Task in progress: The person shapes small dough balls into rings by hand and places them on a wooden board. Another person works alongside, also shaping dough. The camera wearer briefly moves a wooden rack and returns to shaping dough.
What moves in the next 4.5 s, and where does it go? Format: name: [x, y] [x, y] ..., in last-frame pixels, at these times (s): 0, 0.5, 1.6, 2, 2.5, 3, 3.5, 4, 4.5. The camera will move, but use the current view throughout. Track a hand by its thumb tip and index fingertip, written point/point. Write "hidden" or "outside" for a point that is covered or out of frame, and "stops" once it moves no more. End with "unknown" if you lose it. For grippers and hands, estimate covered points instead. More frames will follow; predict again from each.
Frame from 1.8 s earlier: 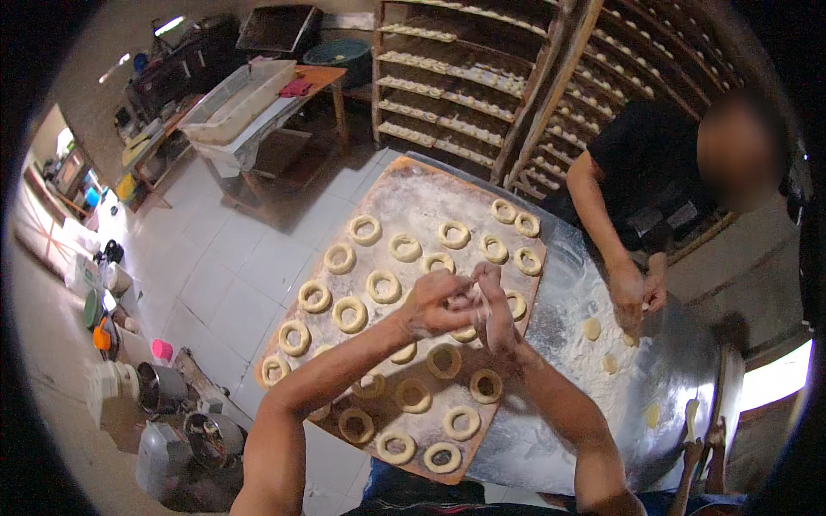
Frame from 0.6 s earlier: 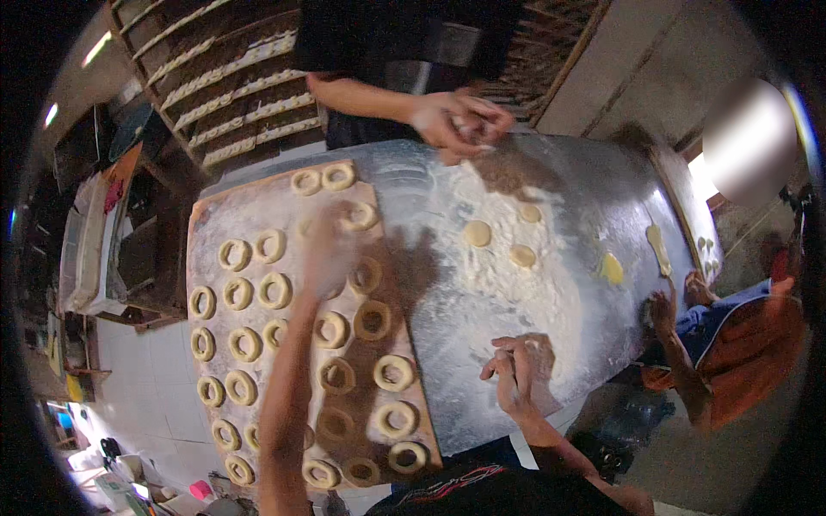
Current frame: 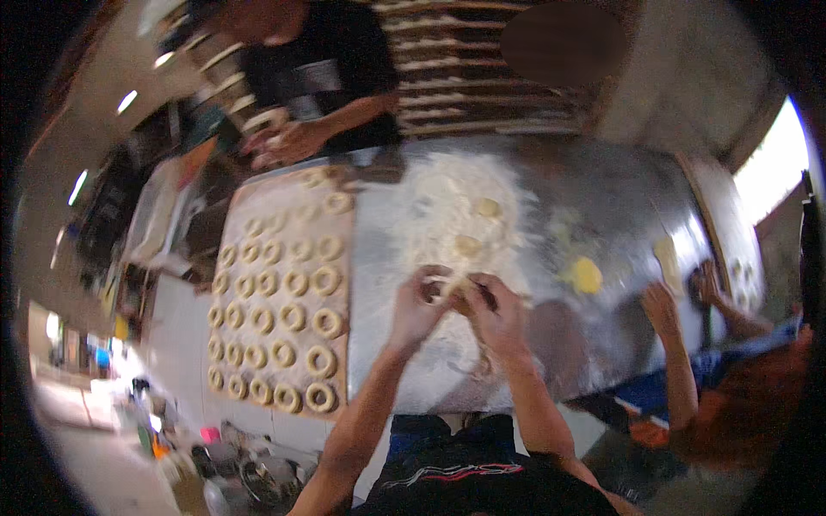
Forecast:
dough piece: [454, 285] [433, 301] [301, 329] [232, 260] [218, 231] [246, 223] [236, 235] stops
dough piece: [466, 244] [466, 244] [466, 244] [466, 244] [466, 244] [466, 244] [445, 240] [496, 289] [460, 286]
left hand: [457, 295]/[449, 273] [430, 301]/[409, 240] [280, 299]/[283, 285] [224, 252]/[222, 242] [215, 218]/[217, 213] [249, 222]/[246, 217] [453, 249]/[447, 243] [489, 292]/[480, 274] [456, 298]/[449, 244]
right hand: [471, 295]/[477, 281] [446, 298]/[448, 285] [323, 313]/[325, 292] [245, 266]/[248, 256] [225, 218]/[227, 216] [302, 236]/[306, 224] [465, 362]/[464, 361] [497, 296]/[502, 283] [473, 291]/[480, 268]

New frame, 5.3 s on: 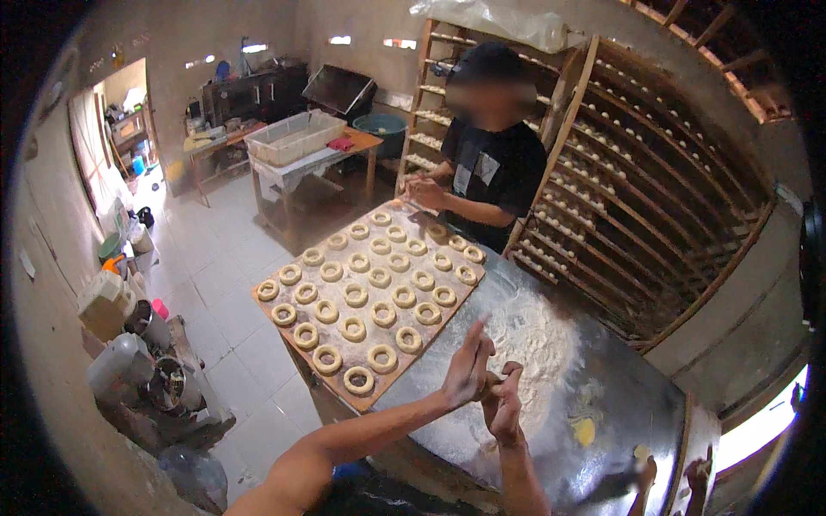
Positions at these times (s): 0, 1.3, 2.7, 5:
dough piece: [493, 383] [408, 209] hidden hidden
left hand: [490, 344]/[485, 337] [412, 189]/[418, 186] [323, 420]/[320, 419] [416, 397]/[415, 397]
right hand: [495, 387]/[509, 367] [423, 199]/[421, 203] outside [520, 492]/[535, 491]

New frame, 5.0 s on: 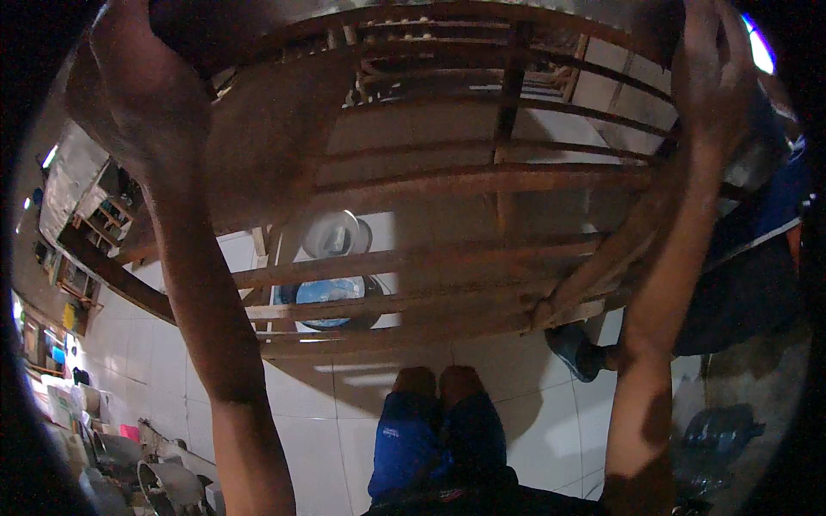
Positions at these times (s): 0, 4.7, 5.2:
left hand: [185, 14]/outside [414, 443]/[404, 426] [295, 393]/[275, 350]

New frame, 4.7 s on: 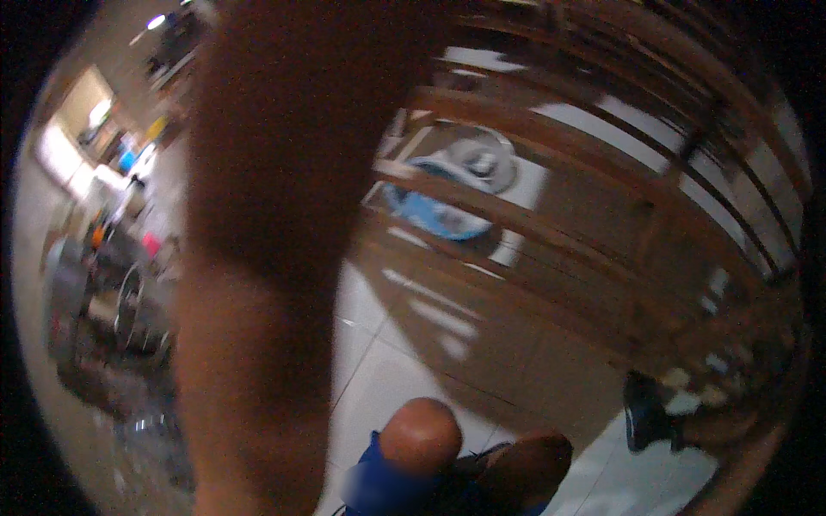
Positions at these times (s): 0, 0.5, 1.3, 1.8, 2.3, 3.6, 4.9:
left hand: [537, 391]/[536, 357] outside unknown

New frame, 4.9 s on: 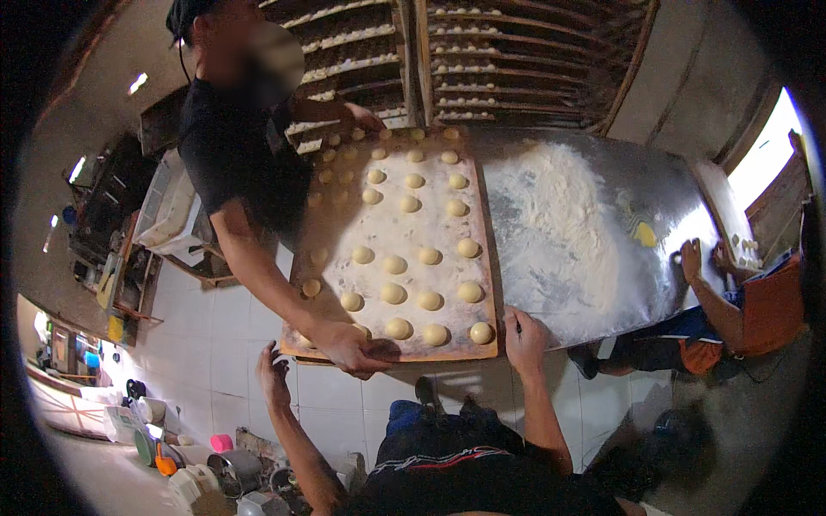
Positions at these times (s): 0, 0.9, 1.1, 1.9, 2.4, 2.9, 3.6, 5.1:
left hand: [265, 349]/[274, 343] [293, 318]/[300, 318] [276, 328]/[279, 323] [296, 397]/[297, 394] [301, 402]/[302, 397] [305, 401]/[305, 397] [288, 382]/[286, 376] [318, 372]/[315, 368]
right hand: [511, 313]/[511, 306] [514, 309]/[518, 305] [555, 307]/[561, 305] [558, 300]/[562, 306] [558, 300]/[562, 304] [559, 299]/[563, 303] [513, 314]/[518, 303] [579, 366]/[581, 374]

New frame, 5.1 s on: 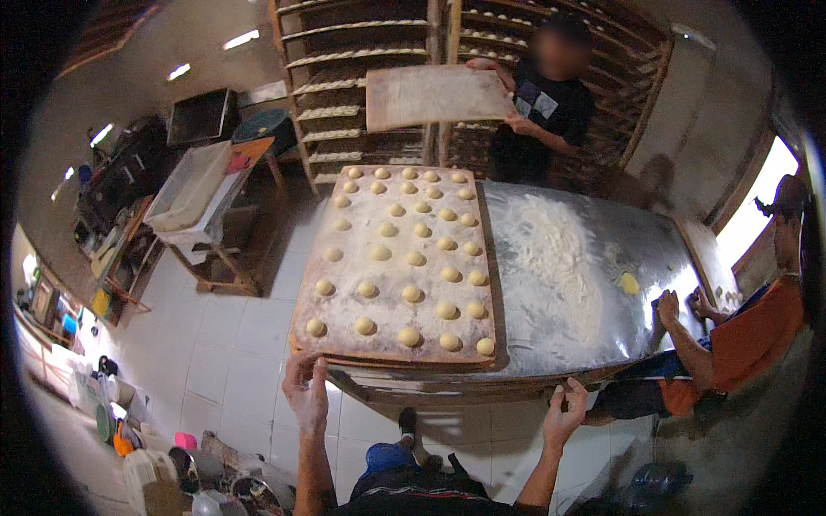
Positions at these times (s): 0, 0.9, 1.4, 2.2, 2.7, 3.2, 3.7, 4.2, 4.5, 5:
flat dough disc: [316, 328] [316, 328] [316, 328] [316, 328] [316, 328] [316, 328] [323, 329] [558, 280] [579, 280] [569, 285]
flat dough disc: [325, 288] [325, 288] [325, 288] [325, 288] [325, 288] [325, 288] [325, 294] [562, 315] stops
left hand: [323, 360]/[320, 356] [246, 373]/[247, 370] [355, 288]/[353, 272] [334, 281]/[327, 267] [253, 414]/[243, 407] [320, 349]/[306, 339] [324, 331]/[311, 328] [561, 280]/[554, 275] [576, 288]/[572, 283] [558, 282]/[546, 239]
right hand: [560, 390]/[562, 398] [564, 351]/[571, 341] [448, 279]/[456, 260] [459, 283]/[476, 257] [565, 281]/[576, 267] [404, 283]/[395, 273] [327, 301]/[322, 289] [565, 324]/[567, 311] [586, 283]/[582, 277] [567, 290]/[571, 274]

